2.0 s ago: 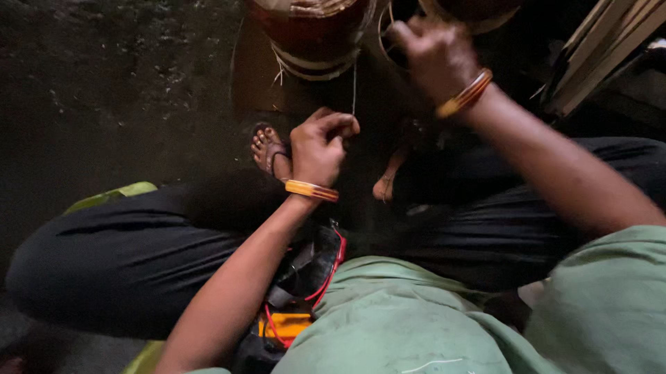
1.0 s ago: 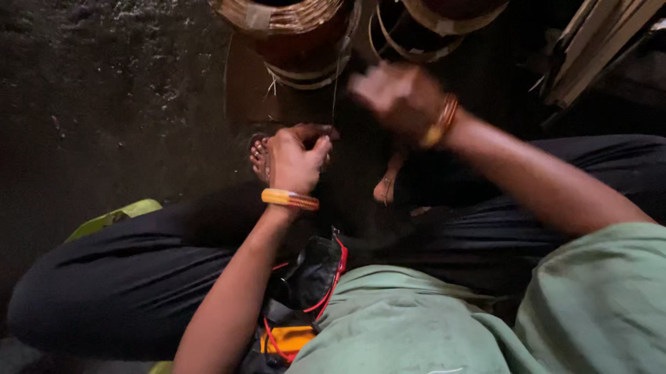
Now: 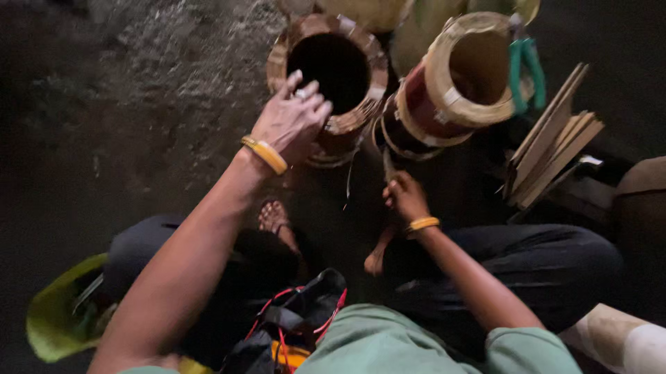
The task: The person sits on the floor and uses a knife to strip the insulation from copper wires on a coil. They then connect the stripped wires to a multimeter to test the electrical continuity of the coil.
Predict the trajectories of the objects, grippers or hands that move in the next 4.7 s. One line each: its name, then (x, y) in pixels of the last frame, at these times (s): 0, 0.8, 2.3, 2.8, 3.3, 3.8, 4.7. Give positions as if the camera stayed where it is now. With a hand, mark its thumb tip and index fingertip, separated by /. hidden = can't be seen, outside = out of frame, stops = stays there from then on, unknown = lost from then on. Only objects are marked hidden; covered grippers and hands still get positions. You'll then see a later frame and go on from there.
green-handled pliers: (523, 64) (523, 64) (313, 199) (312, 203) (430, 162) (459, 52) hidden
copper coil with dark brown rim: (328, 83) (327, 100) (338, 86) (338, 86) (338, 86) (338, 86) (325, 48)
left hand: (324, 131)/(323, 108) (362, 157)/(348, 130) (307, 169)/(295, 177) (302, 183)/(297, 183) (323, 160)/(312, 161) (291, 129)/(309, 114) (321, 136)/(316, 143)
right hand: (389, 181)/(384, 176) (514, 68)/(563, 44) (303, 207)/(299, 206) (304, 214)/(295, 213) (424, 183)/(423, 171) (449, 65)/(487, 32) (356, 173)/(365, 161)

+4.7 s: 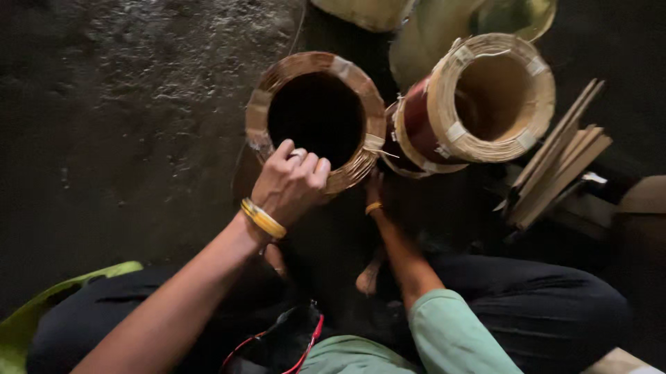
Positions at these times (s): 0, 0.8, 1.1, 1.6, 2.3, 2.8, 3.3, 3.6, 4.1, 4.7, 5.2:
knife with dark handle: hidden (422, 203) (418, 206) (413, 200) (413, 198) (410, 194) (409, 187) (393, 168) (387, 206) (399, 203) (405, 205)
copper coil with dark brown rim: (315, 123) (300, 115) (296, 105) (302, 90) (295, 78) (291, 97) (284, 108) (285, 124) (289, 137) (285, 120) (291, 96)
left hand: (317, 168)/(311, 175) (347, 173)/(346, 167) (346, 168)/(348, 163) (351, 173)/(345, 175) (353, 176)/(341, 165) (340, 174)/(341, 169) (344, 173)/(345, 170) (348, 174)/(349, 169) (348, 158)/(359, 155) (352, 165)/(349, 156) (353, 163)/(354, 156)
right hand: (357, 175)/(367, 163) (417, 237)/(419, 244) (427, 240)/(435, 201) (424, 230)/(427, 195) (433, 228)/(428, 187) (452, 222)/(419, 186) (473, 214)/(429, 182) (453, 175)/(401, 158) (397, 234)/(403, 195) (404, 231)/(411, 203) (412, 239)/(414, 213)

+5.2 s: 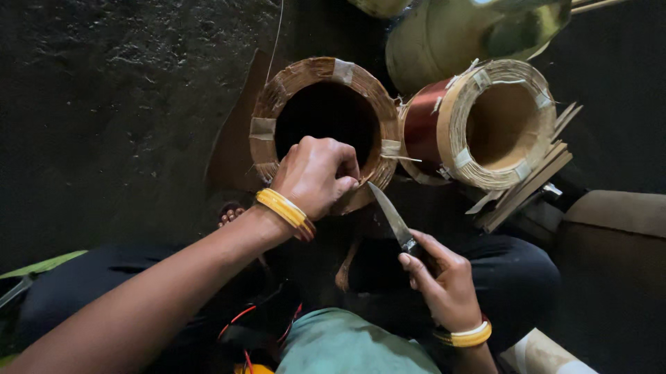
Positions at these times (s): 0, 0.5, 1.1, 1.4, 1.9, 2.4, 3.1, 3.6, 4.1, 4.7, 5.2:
knife with dark handle: (396, 223) (400, 226) (394, 227) (390, 228) (388, 215) (431, 127) (417, 106) (394, 156) (371, 208) (350, 244) (441, 253)
copper coil with dark brown rim: (326, 133) (325, 129) (323, 136) (323, 139) (323, 131) (324, 138) (325, 132) (336, 131) (338, 127) (323, 121) (333, 120)
left hand: (354, 180)/(355, 172) (353, 177)/(354, 169) (354, 184)/(350, 176) (355, 191)/(352, 179) (351, 185)/(350, 173) (376, 191)/(359, 184) (367, 195)/(359, 193) (365, 216)/(360, 210) (316, 188)/(306, 159) (343, 188)/(320, 184) (323, 174)/(310, 171)
right hand: (401, 259)/(404, 232) (408, 259)/(411, 230) (402, 259)/(403, 232) (396, 263)/(397, 234) (398, 238)/(399, 226) (401, 140)/(410, 137) (386, 124)/(396, 114) (393, 121)/(404, 111) (388, 208)/(368, 191) (364, 232)/(369, 225) (470, 250)/(453, 234)

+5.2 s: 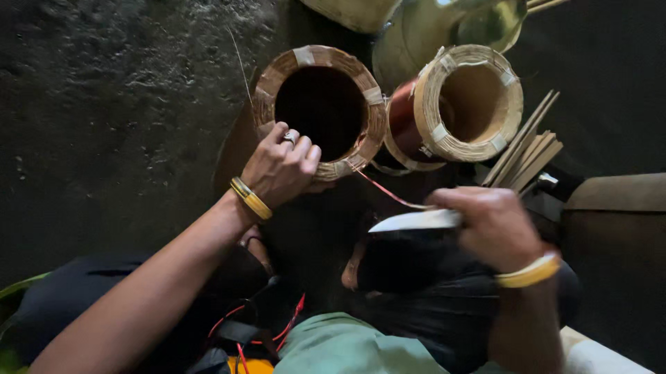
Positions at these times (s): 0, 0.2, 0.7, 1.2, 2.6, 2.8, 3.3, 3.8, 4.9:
knife with dark handle: (427, 219) (472, 193) (418, 187) (423, 118) (386, 147) (380, 131) (372, 124) (375, 126) (350, 136)
left hand: (315, 159)/(303, 158) (327, 164)/(311, 158) (367, 159)/(369, 159) (351, 138)/(354, 137) (348, 138)/(349, 132) (347, 139)/(351, 134) (319, 162)/(330, 159) (322, 168)/(325, 164) (355, 181)/(340, 182)
right hand: (451, 212)/(434, 199) (480, 206)/(469, 189) (425, 191)/(416, 170) (383, 142)/(383, 137) (356, 166)/(358, 157) (361, 156)/(363, 139) (368, 140)/(379, 137) (364, 145)/(370, 141) (364, 148)/(361, 132)

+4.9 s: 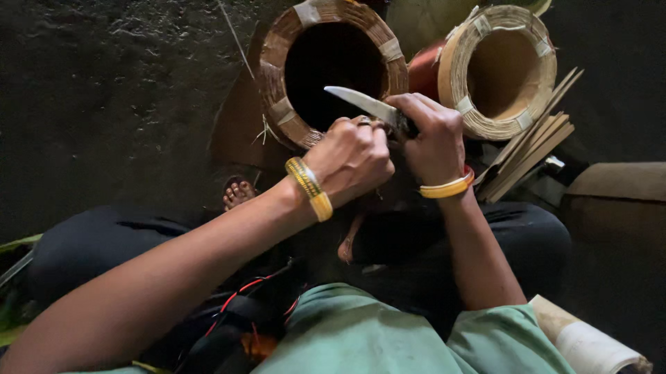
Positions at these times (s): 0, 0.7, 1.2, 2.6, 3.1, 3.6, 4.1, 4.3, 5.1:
knife with dark handle: (375, 107) (382, 98) (387, 97) (378, 88) (388, 93) (387, 99) (338, 192) (358, 183) (446, 244)
copper coil with dark brown rim: (333, 76) (333, 76) (333, 76) (333, 76) (333, 76) (333, 76) (343, 85) stops
left hand: (375, 157)/(359, 157) (376, 147)/(364, 149) (343, 120)/(341, 123) (358, 129)/(354, 121) (354, 135)/(346, 131) (331, 168)/(323, 167) (289, 103)/(317, 81) (295, 132)/(304, 117) (341, 149)/(341, 135)
right hand: (389, 121)/(388, 103) (384, 109)/(383, 96) (383, 112)/(393, 103) (371, 105)/(396, 103) (382, 112)/(389, 103) (389, 125)/(393, 114) (351, 171)/(342, 151) (358, 167)/(353, 160) (431, 231)/(407, 233)

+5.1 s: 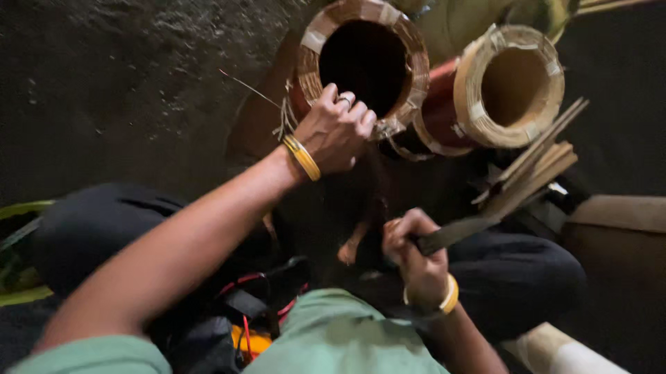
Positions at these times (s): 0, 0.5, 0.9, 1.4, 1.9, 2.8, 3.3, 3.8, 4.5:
knife with dark handle: (450, 234) (520, 233) (454, 225) (408, 241) (437, 198) (436, 154) (426, 156) (415, 171) (420, 179)
left hand: (353, 140)/(354, 126) (353, 116)/(344, 108) (385, 173)/(402, 128) (382, 225)/(374, 219) (387, 178)/(377, 174) (366, 89)/(355, 78) (361, 98)/(349, 86) (355, 96)/(350, 88) (388, 133)/(386, 127)
right hand: (436, 220)/(412, 222) (463, 222)/(473, 225) (415, 230)/(417, 230) (389, 235)/(395, 225) (425, 191)/(420, 179) (427, 140)/(420, 128) (432, 142)/(417, 127) (431, 138)/(418, 130) (428, 147)/(419, 137)

